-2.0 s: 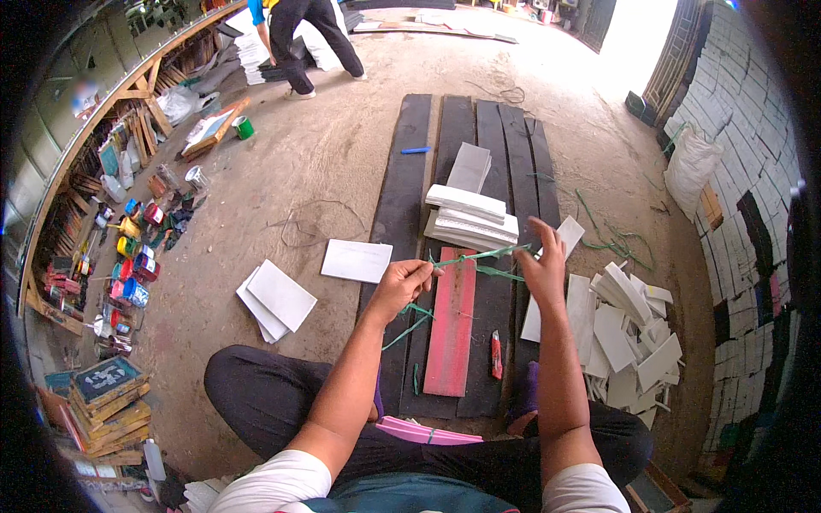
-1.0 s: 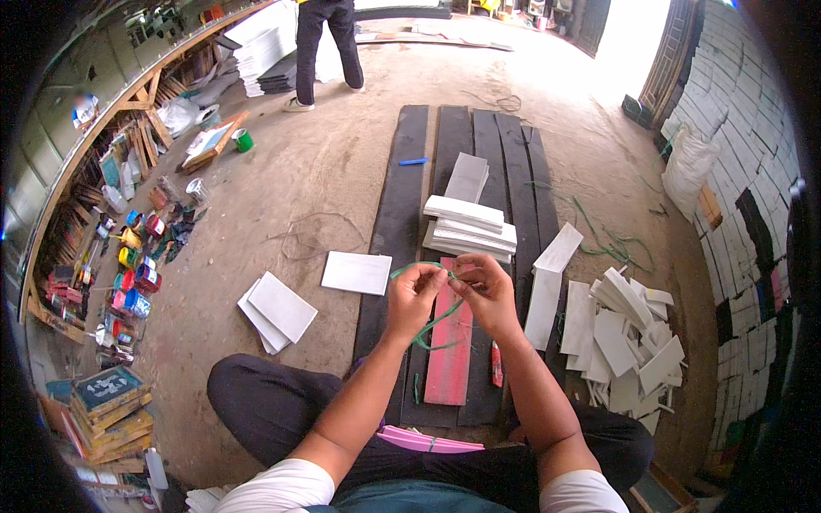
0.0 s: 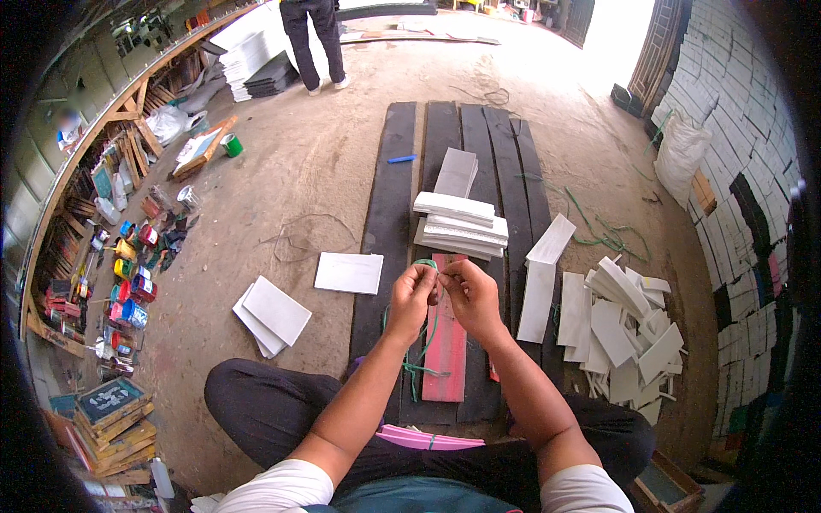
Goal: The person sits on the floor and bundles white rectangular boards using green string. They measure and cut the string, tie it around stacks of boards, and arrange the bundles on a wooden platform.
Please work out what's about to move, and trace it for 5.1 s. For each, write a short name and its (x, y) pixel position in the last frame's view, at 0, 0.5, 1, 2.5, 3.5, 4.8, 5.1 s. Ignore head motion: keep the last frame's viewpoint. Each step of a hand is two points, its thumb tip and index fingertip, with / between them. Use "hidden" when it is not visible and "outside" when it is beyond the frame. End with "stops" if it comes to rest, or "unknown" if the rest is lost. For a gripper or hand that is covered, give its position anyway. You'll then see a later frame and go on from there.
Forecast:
knotted green string: (425, 333) (426, 334) (432, 344) (430, 285) (419, 330) (468, 303) (466, 297)
left hand: (432, 268)/(438, 275) (436, 273)/(441, 277) (433, 273)/(438, 280) (407, 272)/(413, 278) (417, 258)/(413, 259) (357, 283)/(335, 293) (350, 271)/(327, 280)
right hand: (443, 277)/(449, 274) (448, 278)/(453, 274) (444, 282)/(450, 278) (482, 263)/(472, 270) (443, 281)/(442, 273) (642, 299)/(643, 298) (636, 303)/(637, 302)

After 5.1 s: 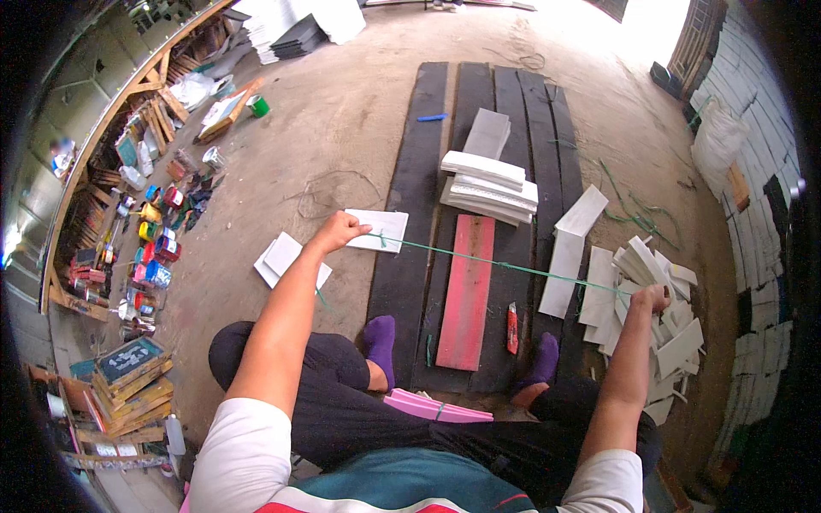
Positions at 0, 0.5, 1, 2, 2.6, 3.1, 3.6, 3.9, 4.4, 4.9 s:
knotted green string: (488, 262) (498, 265) (527, 294) (470, 261) (480, 305) (476, 303) (479, 309) (479, 307) (475, 313) (468, 236)
left hand: (370, 228)/(346, 237) (328, 226)/(316, 239) (409, 224)/(421, 232) (443, 215)/(451, 224) (482, 259)/(485, 270) (477, 254)/(479, 265) (486, 263)/(486, 274) (488, 262)/(490, 271) (461, 245)/(479, 251) (462, 241)/(476, 243)
right hand: (661, 288)/(662, 288) (671, 304)/(674, 307) (592, 255)/(603, 250) (502, 298)/(506, 296) (507, 229)/(492, 232) (511, 239)/(503, 250) (516, 235)/(503, 233) (518, 232)/(509, 229) (489, 249)/(492, 245) (471, 260)/(479, 253)

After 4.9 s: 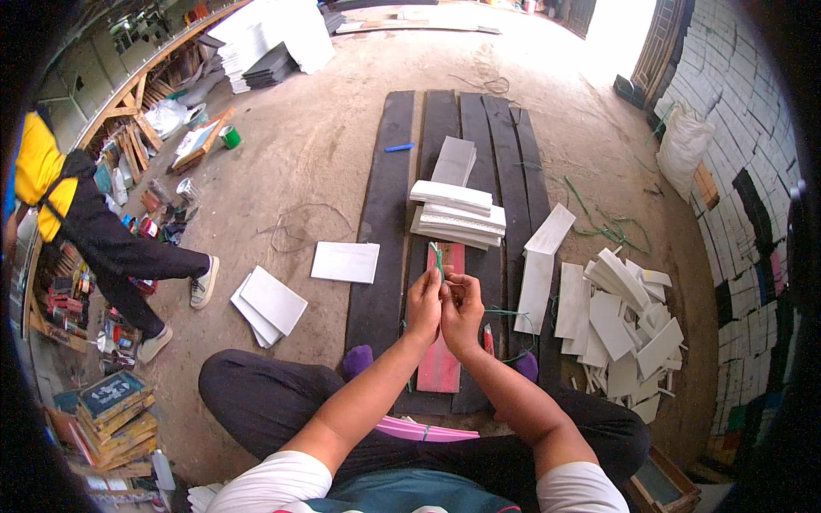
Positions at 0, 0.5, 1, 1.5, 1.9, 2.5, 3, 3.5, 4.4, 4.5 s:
knotted green string: (440, 264) (442, 329) (441, 332) (437, 326) (459, 345) (493, 309) (444, 335) (439, 338) (444, 344) (444, 344)
left hand: (434, 269)/(448, 270) (440, 271)/(454, 277) (442, 275)/(446, 291) (444, 273)/(451, 279) (445, 279)/(451, 294) (435, 305)/(435, 307) (448, 280)/(451, 281) (447, 284)/(448, 277) (439, 283)/(443, 285) (439, 284)/(443, 285)
right hand: (444, 287)/(452, 280) (453, 270)/(453, 269) (452, 276)/(449, 277) (458, 270)/(458, 275) (453, 285)/(456, 285) (436, 302)/(443, 294) (460, 276)/(462, 283) (452, 275)/(448, 283) (453, 285)/(445, 287) (453, 285)/(446, 287)

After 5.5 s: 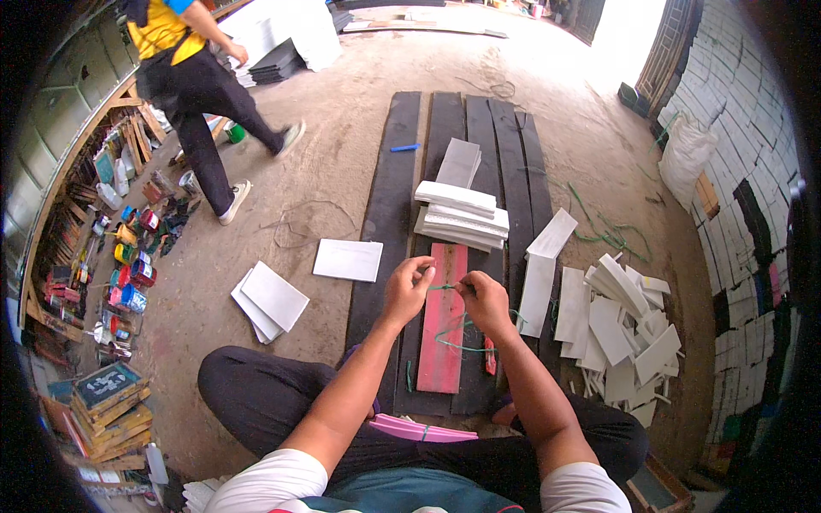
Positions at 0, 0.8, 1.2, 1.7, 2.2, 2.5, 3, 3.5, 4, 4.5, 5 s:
knotted green string: (454, 327) (467, 286) (458, 306) (436, 245) (439, 254) (442, 277) (453, 286) (489, 314) (507, 305) stops
left hand: (436, 268)/(433, 265) (483, 308)/(479, 298) (422, 259)/(422, 271) (346, 231)/(336, 239) (278, 231)/(267, 239) (287, 242)/(273, 249) (278, 225)/(262, 243) (314, 234)/(299, 245) (471, 301)/(468, 277) (477, 311)/(472, 289) (475, 314)/(471, 291)
right hand: (458, 285)/(466, 284) (487, 255)/(485, 264) (497, 254)/(495, 257) (539, 256)/(542, 262) (624, 276)/(628, 284) (639, 304)/(644, 313) (647, 323)/(649, 329) (640, 316)/(641, 321) (575, 281)/(585, 274) (570, 249)/(576, 242) (591, 235)/(596, 235)

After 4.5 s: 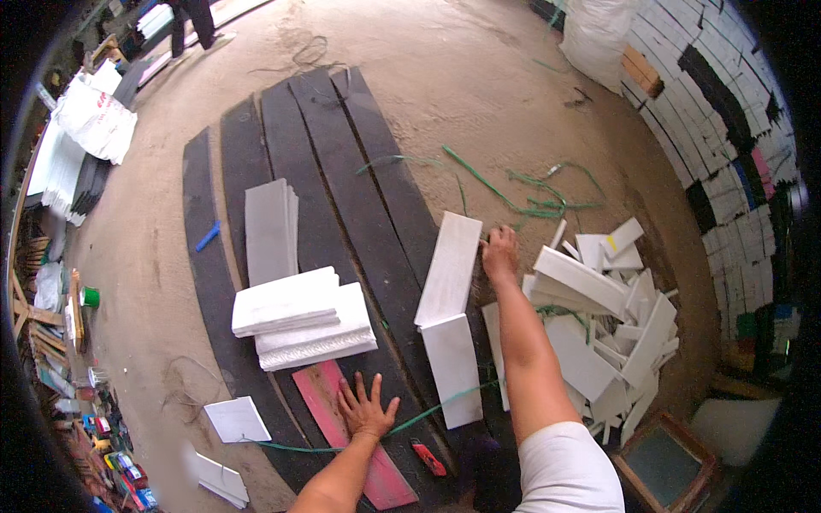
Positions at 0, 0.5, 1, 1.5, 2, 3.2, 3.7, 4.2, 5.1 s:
knotted green string: (417, 418) (417, 418) (417, 418) (417, 418) (417, 418) (417, 418) (417, 418) (417, 418) (378, 429)
tangled bunch of green string: (536, 199) (522, 191) (517, 230) (375, 436) (219, 502) outside outside (260, 487) (266, 462)
left hand: (397, 400)/(378, 376) (397, 402)/(378, 377) (397, 399)/(378, 373) (274, 413)/(299, 402) (142, 426)/(150, 418) (238, 476)/(222, 443) (260, 475)/(270, 476) (283, 458)/(283, 457) (336, 455)/(345, 460)
right hand: (487, 242)/(492, 229) (510, 207)/(518, 202) (492, 236)/(493, 226) (311, 441)/(295, 421) (324, 475)/(323, 454) (337, 466)/(340, 451) (359, 464)/(369, 447) (377, 431)/(390, 419) (396, 425)/(402, 414)

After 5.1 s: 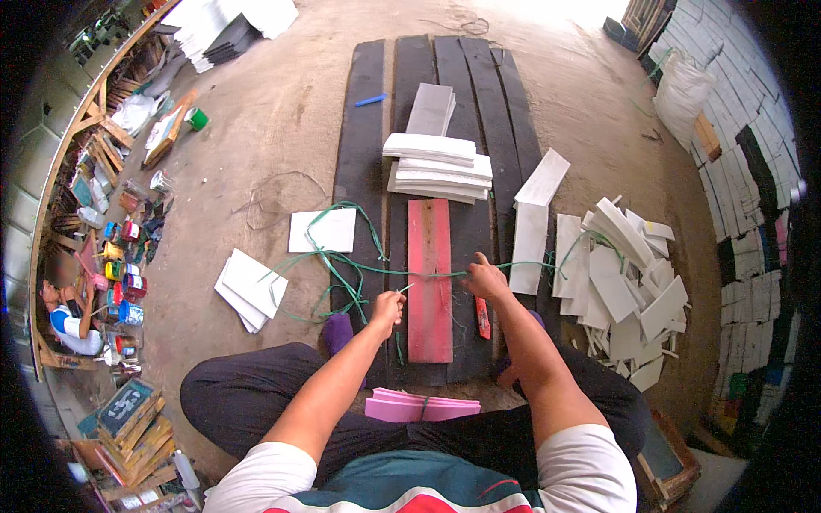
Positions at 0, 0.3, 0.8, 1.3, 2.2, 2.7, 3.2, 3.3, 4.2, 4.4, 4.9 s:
knotted green string: (452, 274) (452, 274) (412, 285) (386, 295) (427, 290) (413, 307) (384, 392) (376, 395) (360, 398) (362, 394) (354, 390)
tangled bunch of green string: (339, 263) (339, 262) (323, 259) (325, 263) (328, 258) (333, 261) (324, 280) stops
left hand: (399, 290)/(404, 299) (403, 289)/(411, 296) (357, 235)/(366, 239) (278, 233)/(286, 236) (254, 243)/(262, 243) (345, 229)/(353, 233) (411, 247)/(423, 252) (412, 247)/(422, 254) (404, 244)/(410, 257) (409, 246)/(413, 263) (414, 253)/(418, 266)
right hand: (464, 281)/(471, 276) (468, 289)/(471, 282) (422, 274)/(422, 265) (495, 250)/(503, 257) (586, 249)/(586, 254) (523, 224)/(524, 222) (425, 255)/(429, 247) (424, 254)/(427, 248) (421, 251)/(418, 246) (416, 256)/(415, 253) (421, 253)/(423, 258)

